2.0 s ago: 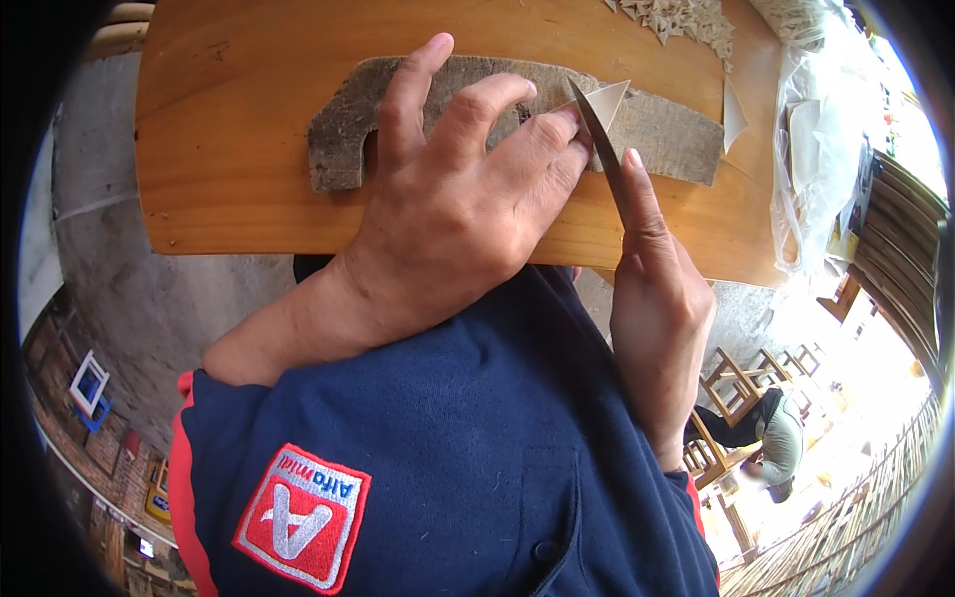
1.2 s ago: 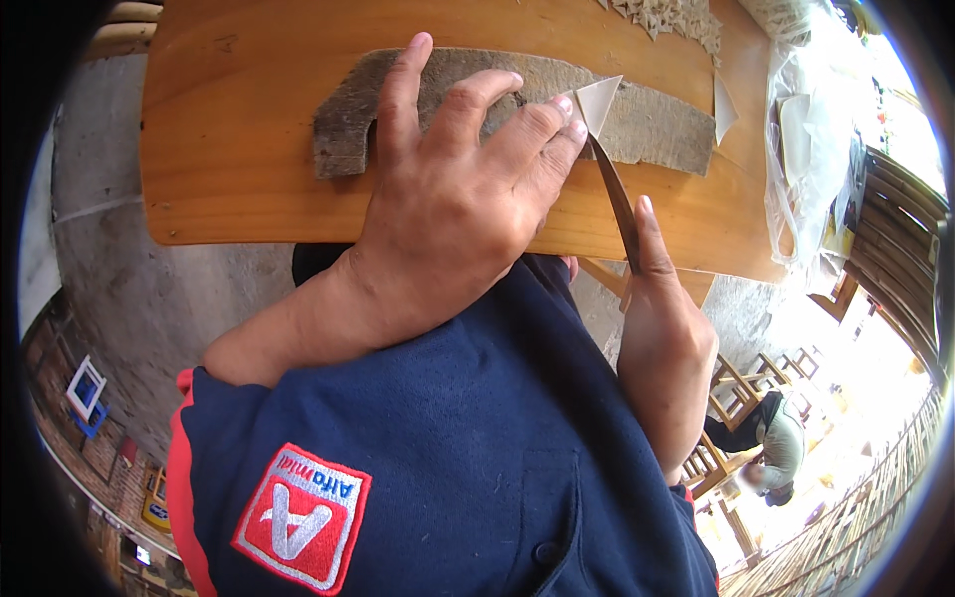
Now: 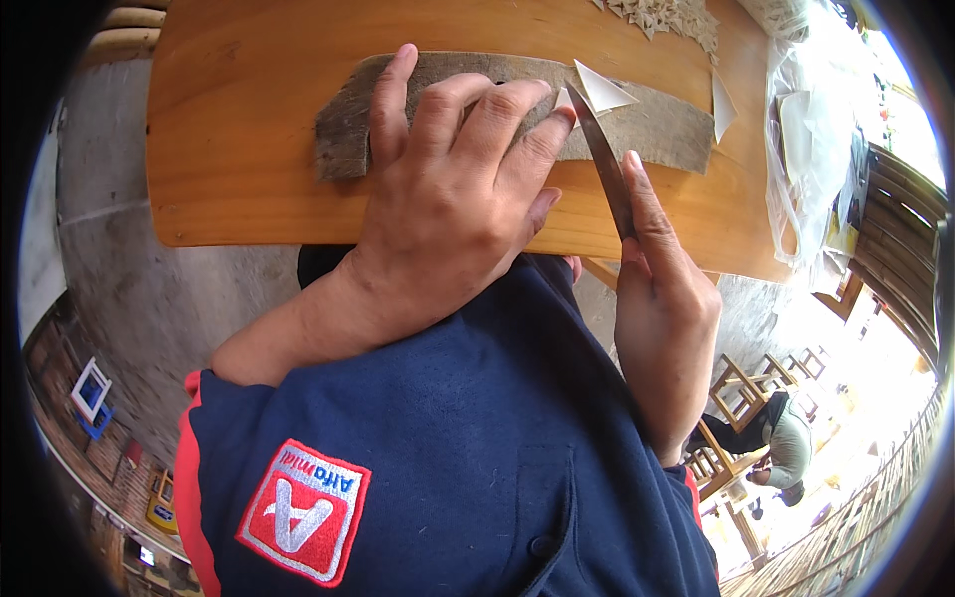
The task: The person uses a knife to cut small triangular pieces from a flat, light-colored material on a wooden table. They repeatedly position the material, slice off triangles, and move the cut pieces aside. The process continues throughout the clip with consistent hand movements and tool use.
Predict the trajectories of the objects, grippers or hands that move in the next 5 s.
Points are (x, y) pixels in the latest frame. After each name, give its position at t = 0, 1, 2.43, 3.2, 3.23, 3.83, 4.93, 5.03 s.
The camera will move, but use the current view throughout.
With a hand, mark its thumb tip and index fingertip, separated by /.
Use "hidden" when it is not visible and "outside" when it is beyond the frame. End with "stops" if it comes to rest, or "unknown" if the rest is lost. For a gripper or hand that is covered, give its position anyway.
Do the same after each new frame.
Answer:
knife with dark blade: (610, 176) (605, 165) (612, 170) (624, 195) (624, 195) (616, 195) (605, 186) (607, 190)
small pale triangular piece: hidden hidden hidden (567, 111) (567, 112) (586, 90) stops
left hand: (524, 192)/(563, 121) (518, 188)/(557, 116) (500, 180)/(547, 131) (494, 174)/(545, 128) (494, 174)/(543, 127) (513, 202)/(548, 133) (518, 203)/(541, 129) (520, 203)/(539, 129)
right hand: (629, 253)/(632, 154) (625, 254)/(623, 149) (660, 233)/(620, 156) (658, 262)/(633, 174) (658, 260)/(635, 174) (645, 269)/(627, 185) (626, 267)/(624, 169) (627, 269)/(621, 176)

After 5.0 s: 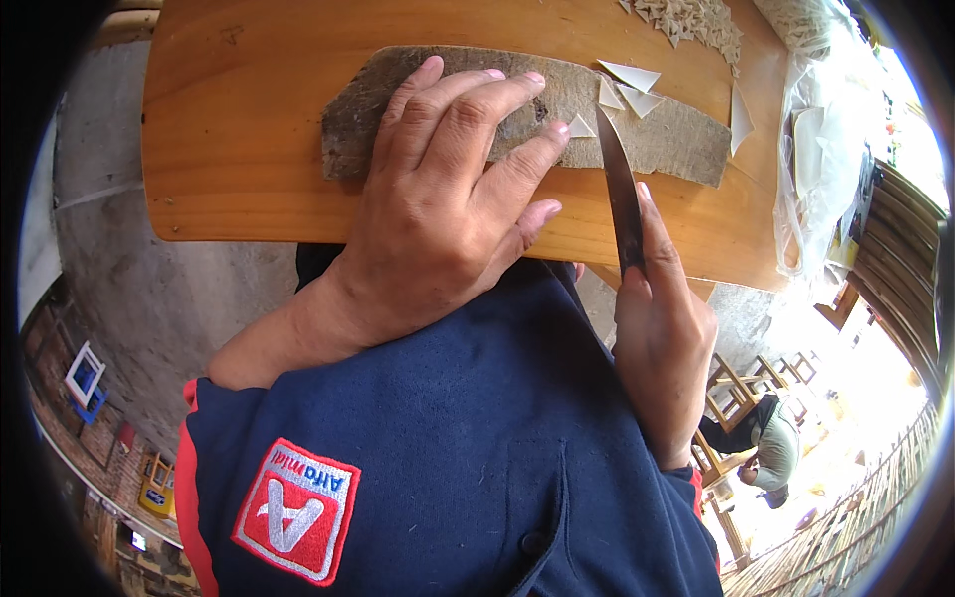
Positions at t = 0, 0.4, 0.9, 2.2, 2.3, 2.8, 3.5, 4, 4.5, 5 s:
knife with dark blade: (622, 199) (614, 194) (609, 192) (623, 207) (624, 210) (641, 180) (633, 174) (672, 201) (653, 215) (651, 201)
left hand: (534, 207)/(560, 133) (535, 212)/(568, 137) (532, 209)/(565, 134) (532, 198)/(566, 130) (533, 197)/(567, 130) (526, 195)/(570, 143) (523, 188)/(564, 144) (539, 187)/(576, 132) (561, 179)/(584, 123) (553, 183)/(596, 130)
right hand: (636, 278)/(639, 187) (633, 275)/(638, 176) (628, 274)/(631, 174) (646, 274)/(636, 195) (650, 275)/(636, 199) (683, 228)/(651, 170) (683, 225)/(641, 163) (691, 256)/(683, 195) (669, 271)/(668, 197) (674, 264)/(663, 193)

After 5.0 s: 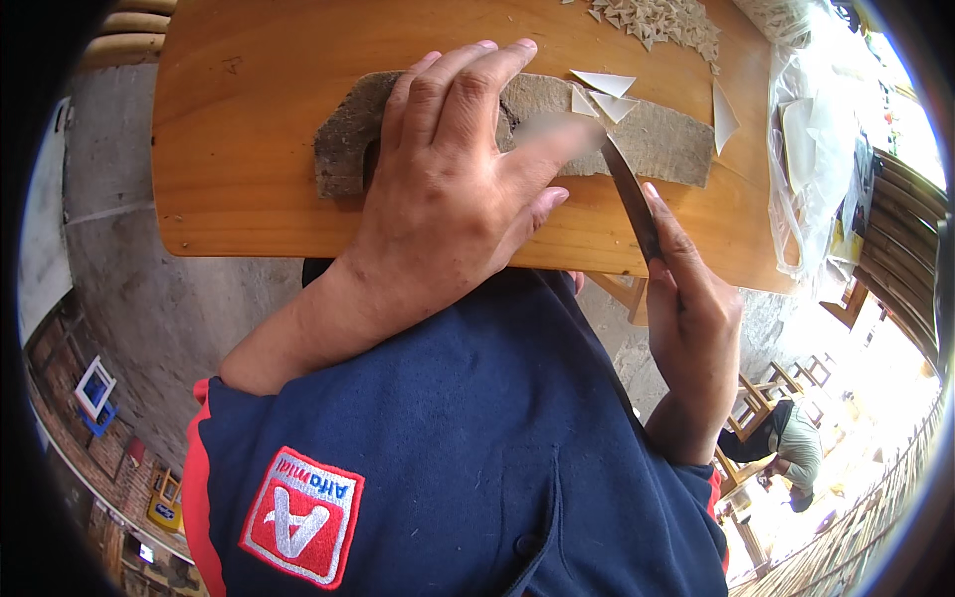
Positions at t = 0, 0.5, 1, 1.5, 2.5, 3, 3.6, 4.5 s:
knife with dark blade: (636, 206) (626, 205) (624, 209) (587, 204) (634, 201) (612, 188) (607, 180) (627, 204)
small pale triangular piece: (582, 103) (582, 103) (582, 103) (582, 103) (577, 117) (574, 124) stops
left hand: (534, 193)/(570, 138) (534, 192)/(565, 138) (538, 178)/(557, 123) (543, 170)/(553, 94) (563, 115)/(567, 98) (543, 169)/(559, 122) (536, 179)/(553, 130) (533, 179)/(556, 129)
right hand: (663, 268)/(645, 196) (654, 268)/(632, 189) (652, 284)/(643, 202) (611, 280)/(609, 192) (647, 272)/(655, 195) (629, 259)/(636, 179) (628, 253)/(625, 170) (643, 280)/(645, 195)

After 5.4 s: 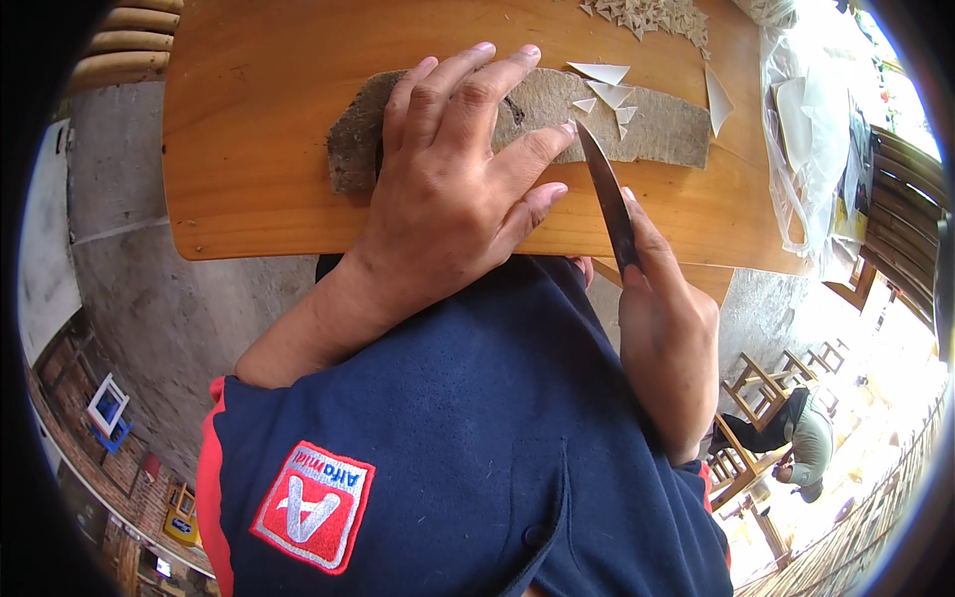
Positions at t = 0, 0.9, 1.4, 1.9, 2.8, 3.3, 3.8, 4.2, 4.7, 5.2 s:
knife with dark blade: (613, 206) (616, 208) (612, 197) (626, 178) (619, 184) (608, 181) (605, 184) (635, 170) (653, 166) (616, 159)
medium pale triangular piece: (610, 94) (610, 94) (610, 94) (610, 94) (610, 94) (610, 94) (605, 76) (617, 74) (581, 115) (576, 113)
left hand: (545, 187)/(558, 137) (540, 180)/(552, 133) (538, 129)/(568, 91) (540, 130)/(576, 102) (533, 132)/(576, 102) (584, 99)/(605, 68) (609, 91)/(606, 72) (606, 73)/(602, 57) (569, 98)/(585, 78) (540, 150)/(564, 122)
right hand: (638, 278)/(627, 198) (640, 276)/(636, 190) (630, 264)/(629, 185) (645, 245)/(644, 160) (637, 256)/(637, 170) (622, 250)/(620, 174) (623, 248)/(622, 171) (648, 232)/(646, 158) (663, 227)/(662, 161) (657, 227)/(625, 146)

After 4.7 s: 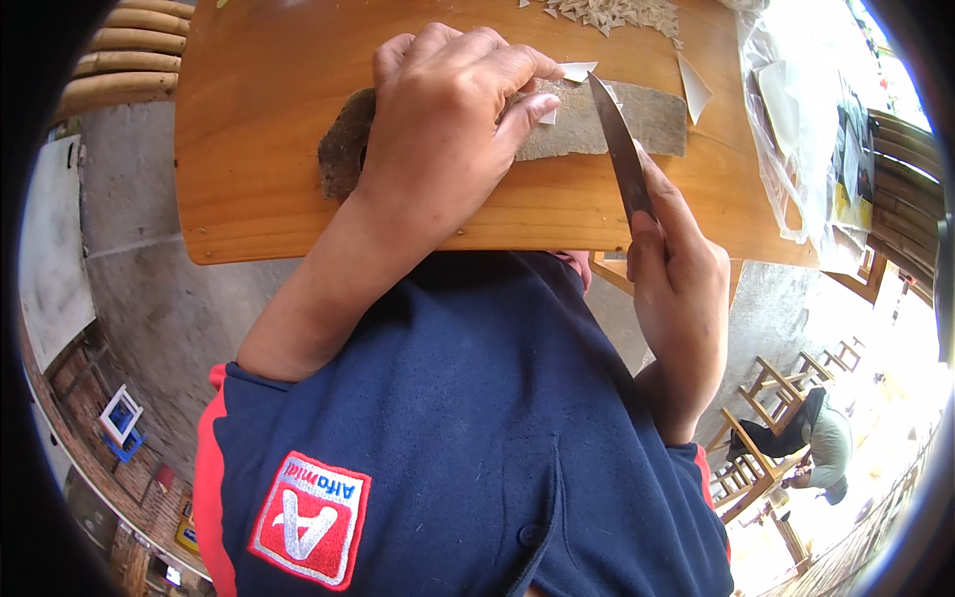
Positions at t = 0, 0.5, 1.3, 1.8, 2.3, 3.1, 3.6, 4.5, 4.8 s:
knife with dark blade: (625, 158) (589, 154) (604, 174) (602, 177) (585, 171) (594, 191) (586, 173) (625, 179) (624, 174)
left hand: (534, 99)/(548, 78) (511, 151)/(530, 122) (509, 151)/(530, 119) (511, 159)/(526, 120) (515, 159)/(524, 121) (507, 151)/(525, 122) (505, 158)/(520, 131) (542, 156)/(561, 111) (541, 158)/(561, 108)
right hand: (642, 219)/(634, 152) (637, 220)/(594, 140) (646, 255)/(612, 162) (648, 255)/(613, 169) (632, 250)/(593, 158) (646, 263)/(608, 178) (643, 247)/(596, 164) (659, 249)/(636, 170) (658, 248)/(632, 170)

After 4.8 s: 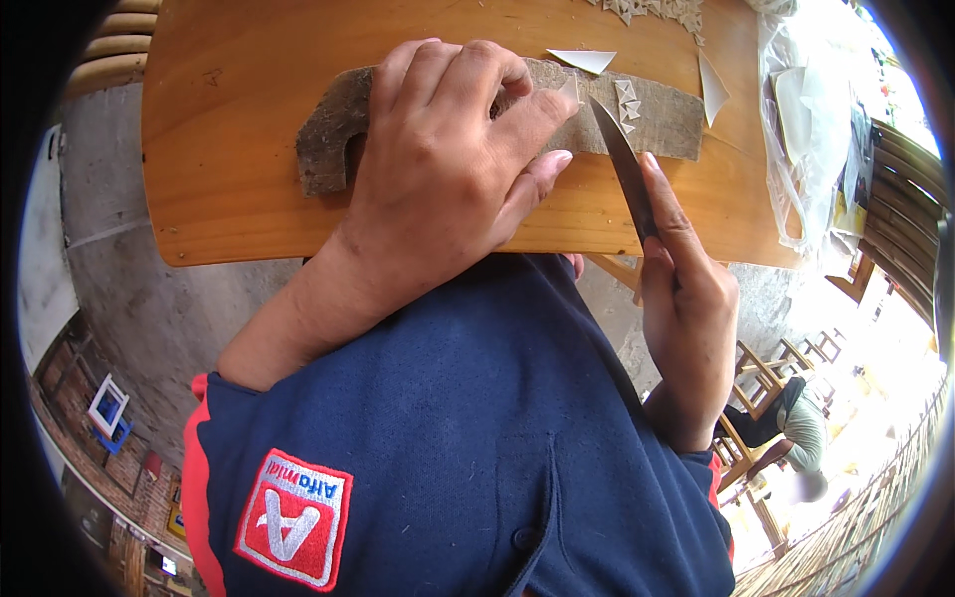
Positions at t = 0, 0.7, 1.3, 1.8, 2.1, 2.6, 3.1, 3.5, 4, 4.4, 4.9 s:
left hand: (542, 154)/(568, 100) (535, 155)/(561, 106) (529, 149)/(560, 109) (532, 144)/(560, 110) (512, 120)/(554, 81) (523, 88)/(554, 57) (560, 90)/(567, 55) (549, 119)/(543, 79) (531, 129)/(537, 100) (536, 123)/(545, 85) (541, 130)/(544, 97)
right hand: (658, 254)/(639, 171) (653, 258)/(626, 174) (646, 252)/(632, 159) (646, 254)/(629, 160) (648, 262)/(633, 170) (658, 242)/(647, 151) (657, 237)/(655, 151) (647, 248)/(647, 161) (631, 246)/(633, 149) (636, 239)/(624, 151) (642, 252)/(631, 161)

